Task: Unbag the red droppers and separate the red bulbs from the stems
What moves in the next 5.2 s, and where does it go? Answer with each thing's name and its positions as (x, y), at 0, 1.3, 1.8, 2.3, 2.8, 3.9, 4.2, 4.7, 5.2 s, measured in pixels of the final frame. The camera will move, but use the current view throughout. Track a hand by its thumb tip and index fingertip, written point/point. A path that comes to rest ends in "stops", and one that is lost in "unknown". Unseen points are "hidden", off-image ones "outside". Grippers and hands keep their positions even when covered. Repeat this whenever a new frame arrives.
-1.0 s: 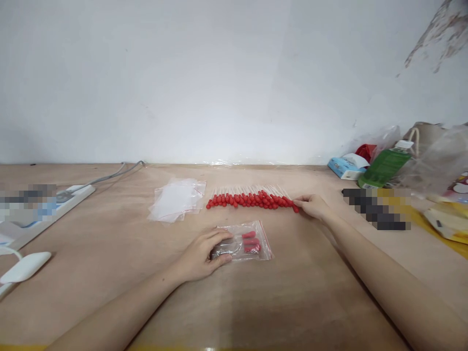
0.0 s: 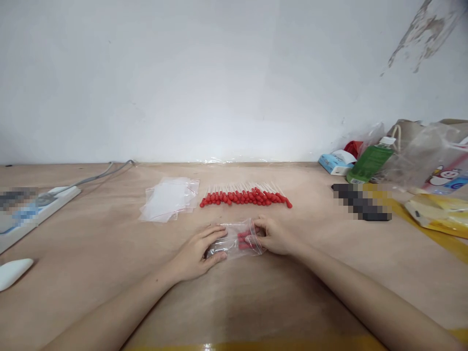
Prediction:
clear zip bag: (235, 240) (236, 241) (236, 239) (235, 239) (236, 240) (235, 242) (231, 249) (199, 205) (175, 197)
dropper with red bulb: hidden (240, 242) (240, 242) (245, 236) (292, 186) (280, 194) stops
left hand: (225, 255)/(230, 231) (224, 255)/(230, 234) (224, 255)/(229, 230) (225, 255)/(230, 231) (224, 255)/(229, 232) (225, 256)/(229, 234) (217, 236)/(218, 228) (183, 210)/(181, 204) (166, 205)/(166, 201)

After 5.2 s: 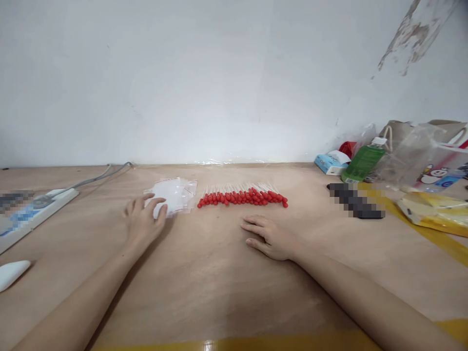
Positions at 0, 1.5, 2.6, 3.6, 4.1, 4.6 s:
red dropper bulb: hidden (225, 230) (224, 236) (194, 214) (197, 215) (198, 214)
clear dropper stem: hidden (239, 224) (241, 237) (231, 215) stops
left hand: (164, 206)/(164, 202) (217, 235)/(226, 232) (222, 235)/(224, 239) (196, 218)/(195, 216) (200, 215)/(199, 211) (228, 203)/(229, 201)
right hand: (249, 243)/(241, 227) (248, 235)/(242, 221) (247, 236)/(245, 237) (228, 222)/(231, 221) (238, 231)/(241, 223) (248, 228)/(245, 224)

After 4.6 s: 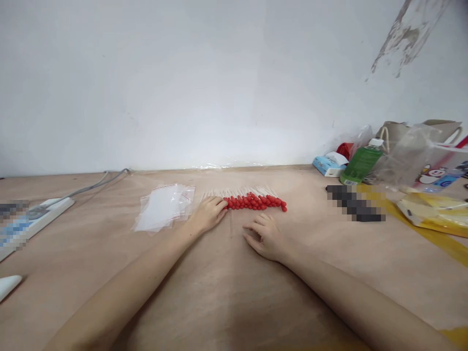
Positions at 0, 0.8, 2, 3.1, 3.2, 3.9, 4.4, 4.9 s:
red dropper bulb: hidden (224, 231) (229, 243) (193, 211) (188, 211) (194, 224) stops
clear dropper stem: hidden (239, 225) (244, 244) (250, 222) (249, 222) (236, 223) stops
left hand: (226, 209)/(227, 207) (217, 236)/(219, 233) (227, 242)/(226, 246) (197, 217)/(198, 210) (192, 217)/(188, 211) (197, 231)/(189, 225) (194, 210)/(191, 211) (207, 209)/(205, 204)
right hand: (247, 234)/(244, 230) (246, 237)/(248, 207) (244, 244)/(244, 245) (256, 226)/(253, 227) (252, 224)/(251, 228) (228, 235)/(232, 219) (228, 245)/(226, 230) (229, 244)/(227, 230)

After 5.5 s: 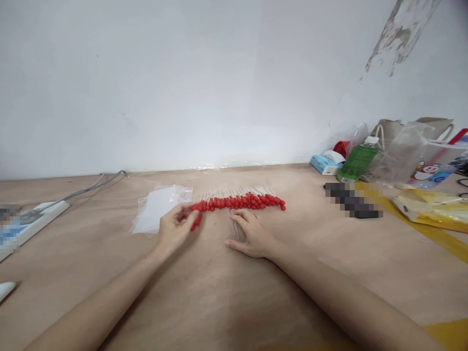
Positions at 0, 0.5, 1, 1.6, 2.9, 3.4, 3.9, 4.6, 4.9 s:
red dropper bulb: (195, 208) (221, 235) (223, 242) (213, 237) (187, 224) hidden hidden (186, 225) (186, 225)
clear dropper stem: (209, 202) (237, 233) (239, 242) (248, 231) (238, 225) (237, 227) (237, 227) hidden hidden
red dropper bulb: hidden hidden hidden hidden hidden hidden (201, 207) (223, 239) (222, 244)
left hand: (199, 211)/(198, 204) (215, 240)/(220, 233) (226, 242)/(229, 244) (216, 238)/(220, 237) (194, 230)/(195, 220) (221, 206)/(224, 203) (207, 209)/(209, 204) (219, 242)/(221, 239) (226, 248)/(230, 242)
right hand: (229, 244)/(229, 216) (243, 239)/(239, 228) (243, 241)/(241, 242) (254, 233)/(257, 240) (235, 243)/(236, 222) (235, 242)/(233, 222) (234, 241)/(232, 220) (243, 243)/(239, 233) (242, 246)/(239, 245)

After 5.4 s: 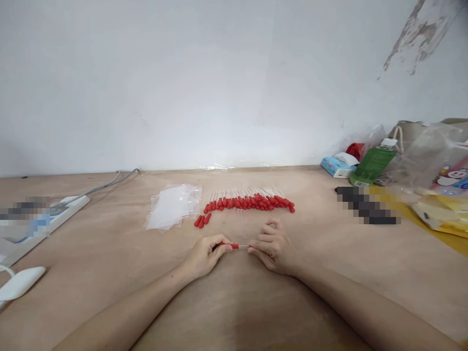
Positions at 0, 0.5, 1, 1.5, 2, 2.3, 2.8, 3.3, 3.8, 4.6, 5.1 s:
red dropper bulb: (232, 247) (229, 251) (193, 210) (196, 217) (202, 218) stops
clear dropper stem: (248, 247) (246, 252) (254, 222) (248, 223) (247, 226) (247, 226) (247, 226) hidden hidden hidden hidden
red dropper bulb: hidden hidden hidden hidden (209, 207) (208, 206) (207, 202) (225, 229) (230, 241) (231, 248) (216, 238)
clear dropper stem: hidden hidden hidden hidden hidden hidden (216, 194) (244, 225) (247, 241) (248, 248) (258, 235)
left hand: (231, 245)/(232, 251) (229, 247)/(230, 255) (190, 218)/(196, 207) (196, 221)/(198, 214) (197, 215)/(197, 210) (212, 208)/(209, 204) (207, 204)/(207, 201) (219, 234)/(224, 230) (230, 245)/(234, 239) (228, 247)/(228, 253) (219, 238)/(220, 243)
right hand: (252, 249)/(250, 250) (256, 251)/(251, 249) (263, 224)/(257, 222) (250, 221)/(249, 221) (242, 236)/(244, 223) (244, 234)/(245, 221) (246, 234)/(245, 220) (251, 234)/(251, 211) (250, 241)/(248, 243) (251, 248)/(250, 251) (262, 237)/(265, 246)

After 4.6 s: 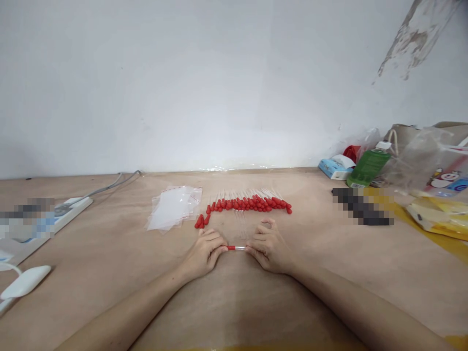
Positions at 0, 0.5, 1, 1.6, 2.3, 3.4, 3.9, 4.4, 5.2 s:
red dropper bulb: (229, 248) (214, 238) (193, 212) (194, 222) (195, 221) (195, 221) (195, 221) hidden hidden
clear dropper stem: (245, 248) (255, 235) (259, 221) (248, 226) (248, 228) hidden hidden hidden hidden
red dropper bulb: (208, 210) (208, 210) (208, 210) (208, 210) (210, 210) (234, 235) (232, 241) (215, 215) (207, 216)
clear dropper stem: hidden hidden hidden hidden (211, 197) (242, 235) (244, 242) (256, 218) (249, 225)
left hand: (226, 246)/(226, 252) (218, 238)/(219, 243) (192, 218)/(195, 212) (191, 218)/(192, 218) (211, 205)/(210, 203) (232, 234)/(234, 232) (229, 239)/(228, 246) (208, 221)/(213, 212) (208, 217)/(205, 214)
right hand: (248, 247)/(248, 251) (259, 237)/(262, 246) (264, 224)/(257, 221) (250, 227)/(248, 223) (246, 239)/(244, 225) (244, 238)/(239, 231) (247, 241)/(246, 243) (263, 221)/(258, 220) (245, 236)/(245, 220)

